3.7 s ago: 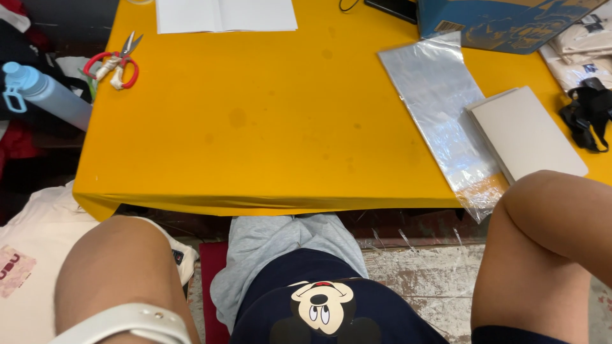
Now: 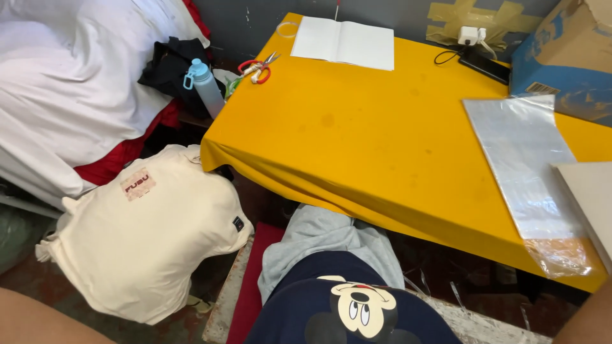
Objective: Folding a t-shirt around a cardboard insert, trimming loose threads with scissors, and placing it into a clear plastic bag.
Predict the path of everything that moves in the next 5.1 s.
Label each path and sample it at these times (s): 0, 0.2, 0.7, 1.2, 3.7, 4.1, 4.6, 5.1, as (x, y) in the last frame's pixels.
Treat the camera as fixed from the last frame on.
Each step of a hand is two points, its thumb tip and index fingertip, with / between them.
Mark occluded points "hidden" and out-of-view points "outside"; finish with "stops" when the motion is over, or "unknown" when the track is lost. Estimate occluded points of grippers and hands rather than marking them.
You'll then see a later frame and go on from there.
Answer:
cream t-shirt: (148, 234) (148, 234) (148, 234) (148, 233) (372, 143) (368, 146) (377, 129) (362, 129)

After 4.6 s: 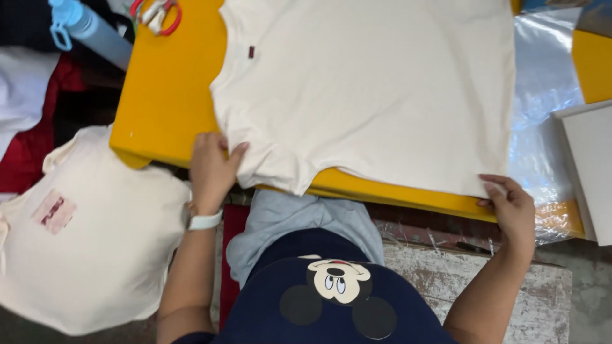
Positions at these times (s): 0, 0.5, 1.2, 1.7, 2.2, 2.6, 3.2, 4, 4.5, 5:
cream t-shirt: (368, 86) (352, 120) (354, 90) (353, 89) (344, 87) (345, 82) (340, 82) (328, 81) (333, 81) (327, 78)
red-handled scissors: (157, 12) (157, 12) (163, 5) (164, 12) (184, 60) (188, 56) (194, 57) (180, 27) (171, 9) (171, 9)
left hand: (245, 145)/(225, 150) (207, 183)/(198, 182) (188, 22)/(170, 0) (159, 28)/(144, 7) (161, 63)/(168, 48) (168, 59)/(174, 46) (174, 61)/(180, 48) unknown
right hand: (488, 186)/(483, 177) (510, 209)/(529, 190) (251, 39)/(238, 36) (229, 46)/(229, 44) (226, 43)/(226, 41) (230, 34)/(228, 35) (230, 34)/(227, 36) (259, 32)/(249, 39) outside outside

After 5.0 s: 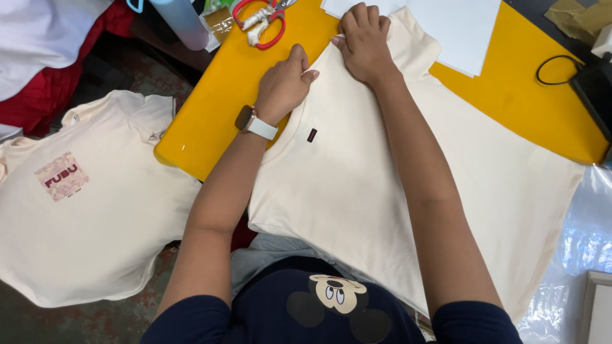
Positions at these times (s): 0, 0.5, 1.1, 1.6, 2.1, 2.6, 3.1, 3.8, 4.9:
cream t-shirt: (402, 172) (400, 182) (387, 217) (416, 228) (416, 228) (416, 228) (416, 228) (416, 228) (394, 217)
grey cardboard insert: (601, 312) (601, 312) (601, 312) (601, 312) outside outside (402, 230) (340, 141) (351, 135)
left hand: (312, 73)/(298, 67) (244, 137)/(240, 139) (249, 224)/(238, 216) (258, 205)/(264, 175) (318, 104)/(325, 66) (365, 256)/(379, 235) (354, 243)/(368, 228) (274, 155)/(275, 138) (282, 256)/(287, 242)
right hand: (333, 38)/(344, 32) (335, 59)/(336, 59) (249, 175)/(256, 154) (363, 299)/(374, 269) (577, 340)/outside outside (434, 254)/(466, 230) (363, 116)/(371, 105) (317, 199)/(302, 166)

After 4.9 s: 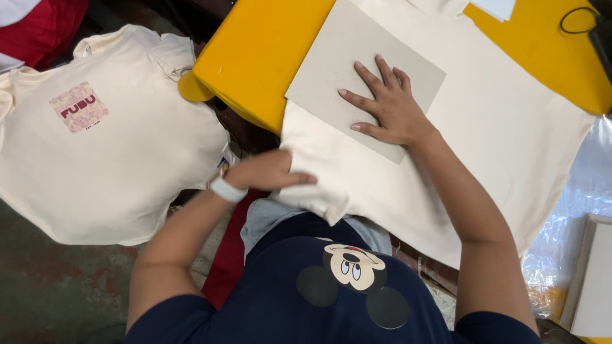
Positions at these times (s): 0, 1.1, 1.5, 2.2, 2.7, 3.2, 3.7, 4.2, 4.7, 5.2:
cream t-shirt: (435, 134) (458, 128) (457, 132) (450, 116) (449, 115) (453, 112) (456, 124) (457, 121) (462, 125) (467, 120)
left hand: (319, 178)/(318, 173) (364, 49)/(346, 57) (368, 45)/(351, 53) (360, 44)/(348, 52) (362, 42)/(352, 53) (364, 42)/(354, 55) (365, 46)/(352, 56) (362, 49)/(352, 56) (335, 44)/(332, 15) (319, 71)/(317, 43)
right hand: (352, 126)/(339, 91) (434, 154)/(425, 145) (463, 251)/(469, 242) (548, 205)/(551, 207) (561, 193)/(564, 202) (482, 115)/(502, 96) (444, 116)/(436, 112) (380, 91)/(376, 93) (360, 91)/(344, 83) (361, 92)/(344, 82)

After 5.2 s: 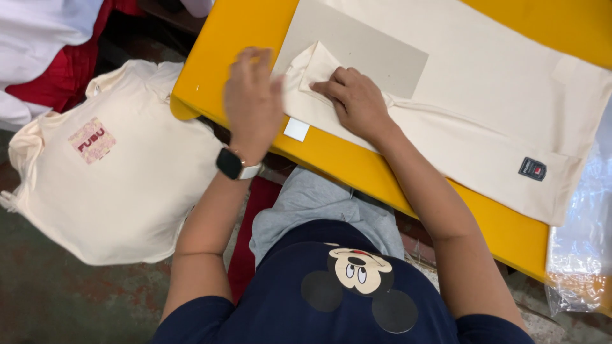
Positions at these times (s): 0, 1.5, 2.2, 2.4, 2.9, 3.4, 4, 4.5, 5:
cream t-shirt: (440, 105) (436, 111) (428, 107) (416, 104) stops
left hand: (284, 79)/(275, 52) outside/(295, 3) (355, 64)/(350, 21) (355, 62)/(351, 22) stops
right hand: (331, 92)/(313, 86) (320, 117)/(332, 114) (438, 149)/(425, 137) (566, 139)/(558, 119) outside (555, 113)/(583, 89) (438, 132)/(427, 114) (602, 159)/(604, 136) (588, 143)/(608, 122)

